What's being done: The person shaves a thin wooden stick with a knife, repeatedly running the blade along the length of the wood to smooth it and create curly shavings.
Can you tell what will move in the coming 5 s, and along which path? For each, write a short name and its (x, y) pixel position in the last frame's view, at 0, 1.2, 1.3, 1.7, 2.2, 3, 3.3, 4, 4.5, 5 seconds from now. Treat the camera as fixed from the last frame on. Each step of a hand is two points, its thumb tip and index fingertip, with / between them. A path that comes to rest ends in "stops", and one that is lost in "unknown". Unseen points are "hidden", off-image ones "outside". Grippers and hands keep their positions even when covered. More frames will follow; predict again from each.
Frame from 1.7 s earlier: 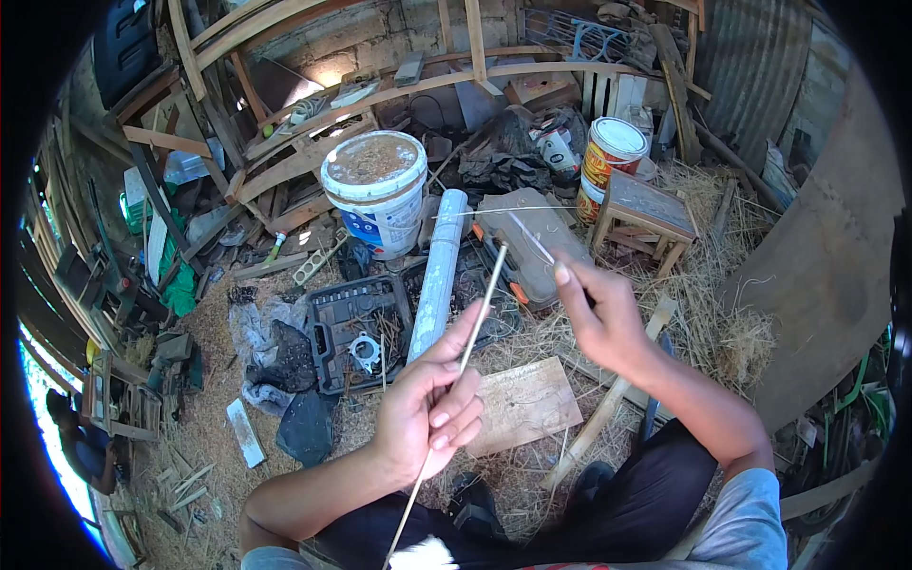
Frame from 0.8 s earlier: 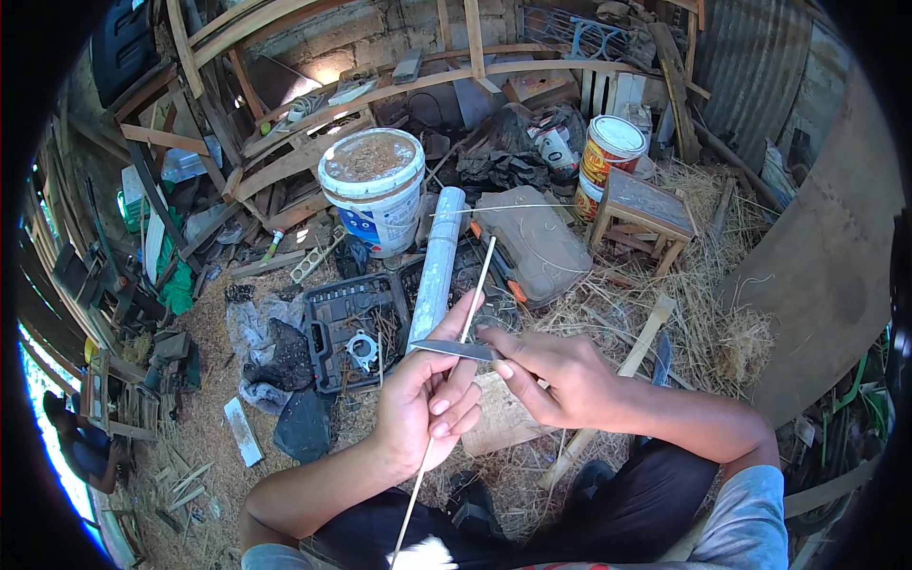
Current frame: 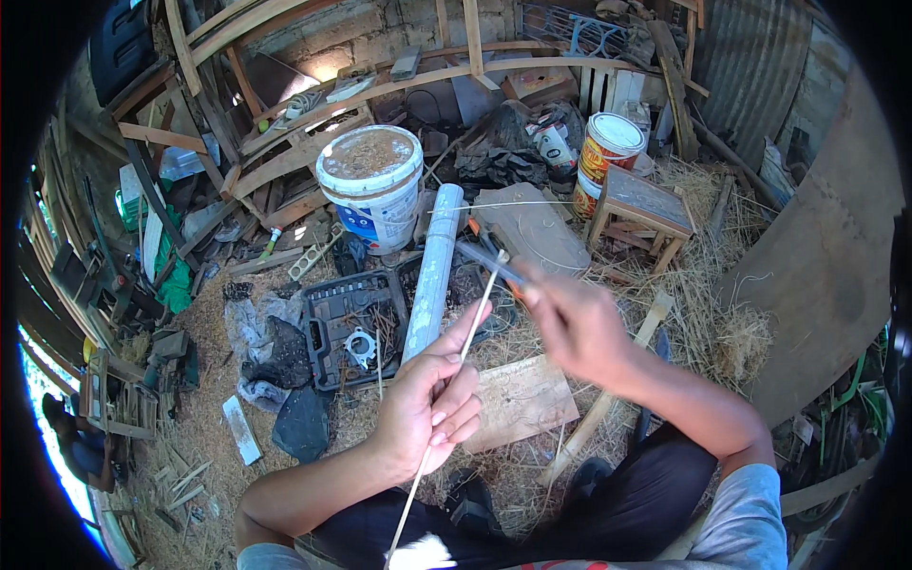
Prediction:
small steel knife: (510, 275) (504, 276) (494, 299) (526, 256) (514, 268) (469, 344) (500, 290) (468, 340) (479, 333) (471, 346)
right hand: (528, 305)/(517, 273) (520, 301)/(513, 269) (510, 322)/(499, 291) (539, 279)/(532, 260) (525, 297)/(513, 276) (501, 347)/(488, 315) (519, 308)/(509, 282) (500, 350)/(486, 311) (507, 334)/(494, 309) (498, 356)/(482, 323)

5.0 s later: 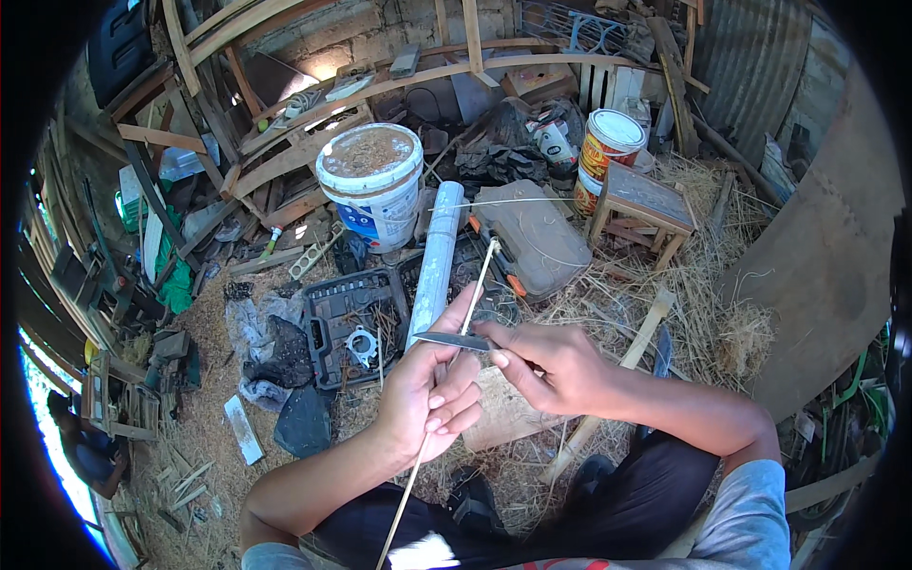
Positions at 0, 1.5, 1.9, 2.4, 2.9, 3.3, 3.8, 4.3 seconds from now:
small steel knife: (475, 343) (486, 334) (523, 264) (521, 267) (532, 255) (509, 282) (508, 278) (494, 296)
left hand: (451, 341)/(473, 290) (455, 335)/(475, 291) (458, 336)/(476, 291) (453, 337)/(474, 293) (450, 333)/(480, 296) (450, 327)/(473, 290) (462, 336)/(487, 297) (441, 324)/(465, 284)
right hand: (502, 353)/(486, 320) (514, 329)/(499, 300) (536, 285)/(527, 268) (536, 287)/(525, 277) (547, 271)/(534, 267) (532, 298)/(522, 311) (525, 284)/(520, 317) (522, 298)/(513, 283)

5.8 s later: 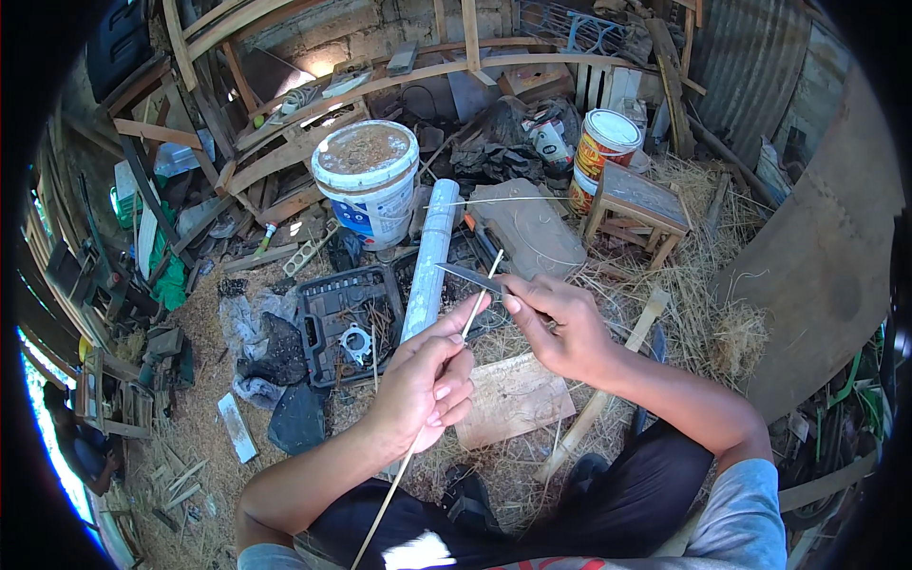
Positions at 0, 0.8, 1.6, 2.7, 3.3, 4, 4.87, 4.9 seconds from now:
thin wooden stick: (430, 408) (430, 412) (449, 387) (437, 392) (440, 387) (449, 375) (441, 371) (442, 371)
small steel knife: (490, 285) (512, 262) (521, 266) (492, 291) (520, 245) (530, 254) (488, 291) (503, 269)
left hand: (456, 339)/(481, 298) (461, 333)/(486, 297) (473, 339)/(497, 303) (463, 334)/(486, 302) (476, 330)/(494, 304) (473, 337)/(498, 310) (464, 329)/(487, 302) (466, 328)/(491, 301)
right hand: (515, 296)/(504, 271) (515, 299)/(511, 311) (530, 288)/(523, 309) (512, 295)/(520, 326) (518, 273)/(513, 298) (524, 288)/(528, 317) (503, 314)/(505, 334) (506, 308)/(506, 327)

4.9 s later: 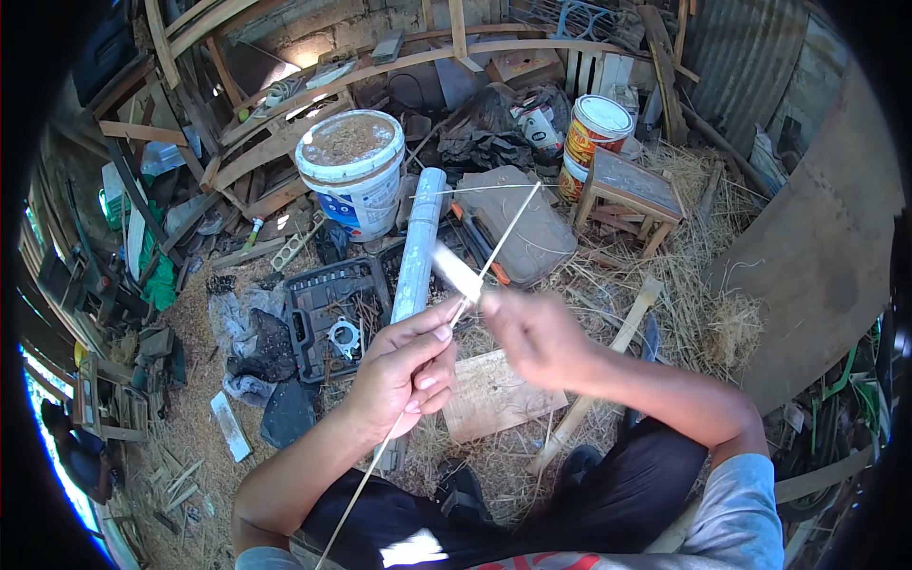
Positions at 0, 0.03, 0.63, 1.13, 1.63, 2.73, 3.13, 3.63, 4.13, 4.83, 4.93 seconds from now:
thin wooden stick: (423, 370) (424, 370) (422, 375) (426, 378) (425, 377) (430, 380) (429, 378) (435, 380) (444, 377) (434, 379) (432, 374)
small steel knife: (472, 285) (487, 262) (472, 293) (501, 260) (480, 289) (497, 264) (509, 238) (550, 204) (519, 251) (503, 272) (499, 257)
left hand: (446, 327)/(470, 297) (448, 325)/(474, 295) (446, 323)/(469, 293) (453, 330)/(477, 297) (451, 328)/(475, 295) (456, 330)/(474, 296) (458, 329)/(472, 292) (470, 340)/(486, 304) (473, 337)/(493, 313) (464, 340)/(486, 310) (462, 335)/(484, 305)
right hand: (487, 310)/(490, 330) (491, 303)/(491, 323) (496, 288)/(503, 323) (514, 268)/(518, 302) (502, 287)/(518, 323) (506, 279)/(512, 309) (507, 277)/(510, 307) (534, 232)/(531, 273) (529, 265)/(538, 307) (515, 279)/(528, 328) (510, 275)/(522, 323)

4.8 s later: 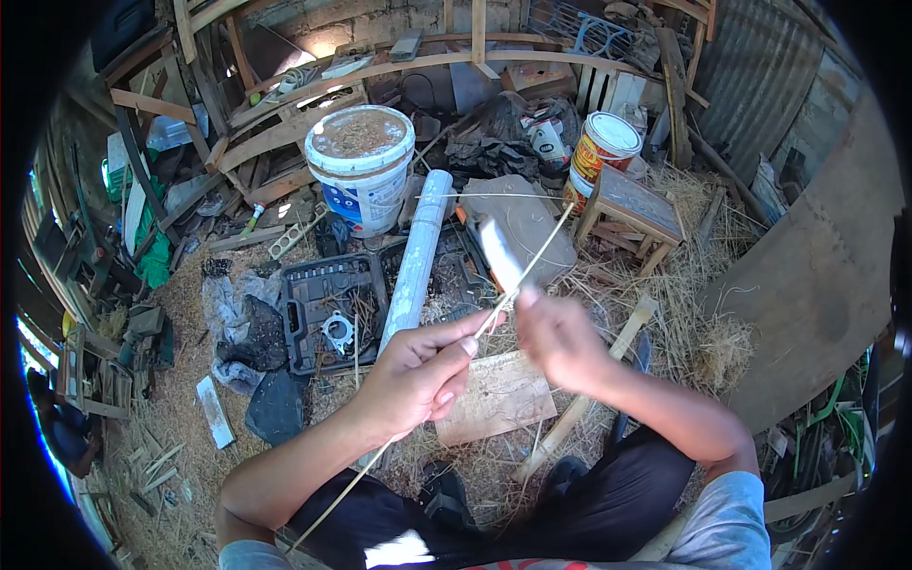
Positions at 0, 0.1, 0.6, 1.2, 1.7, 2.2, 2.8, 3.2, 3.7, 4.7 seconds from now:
small steel knife: (512, 278) (509, 262) (525, 254) (516, 262) (480, 309) (496, 279) (502, 271) (518, 246) (530, 235) (504, 261)
left hand: (471, 342)/(493, 314) (469, 337)/(491, 309) (471, 338)/(490, 310) (473, 338)/(490, 311) (469, 330)/(483, 301) (469, 329)/(485, 300) (466, 330)/(481, 302) (469, 327)/(482, 300) (478, 334)/(489, 309) (464, 329)/(489, 317)
right hand: (523, 286)/(531, 335) (518, 281)/(526, 330) (532, 265)/(538, 313) (528, 273)/(527, 316) (502, 308)/(515, 347) (519, 281)/(525, 327) (520, 275)/(518, 316) (508, 291)/(512, 330) (526, 257)/(526, 303) (522, 268)/(524, 325)

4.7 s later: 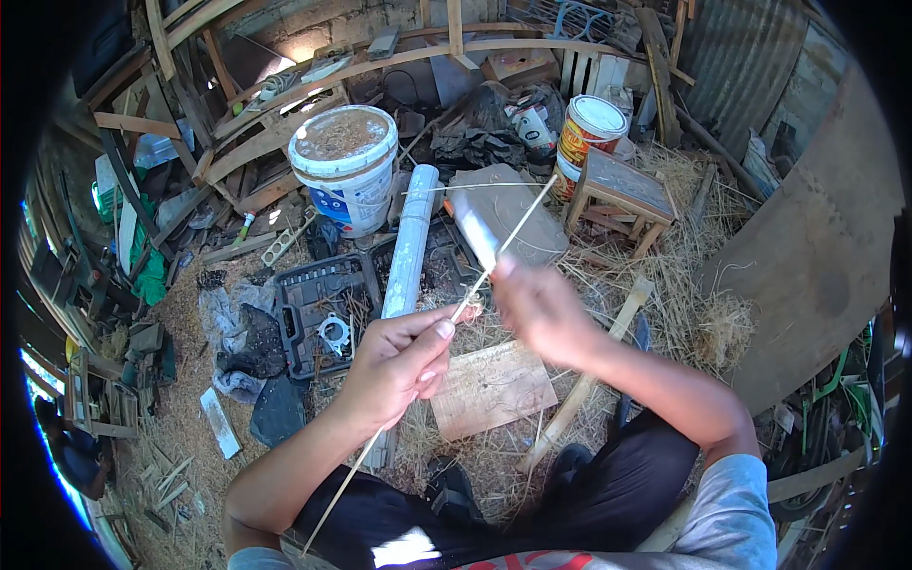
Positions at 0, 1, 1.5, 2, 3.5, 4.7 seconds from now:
small steel knife: (487, 252) (502, 249) (479, 278) (493, 263) (514, 228) (499, 237)
left hand: (449, 323)/(476, 309) (459, 333)/(475, 308) (449, 332)/(463, 307) (455, 340)/(465, 311) (459, 336)/(468, 323) (454, 337)/(460, 325)
right hand: (506, 257)/(513, 316) (505, 273)/(517, 323) (494, 290)/(504, 331) (508, 266)/(520, 313) (507, 265)/(515, 307) (493, 274)/(503, 314)

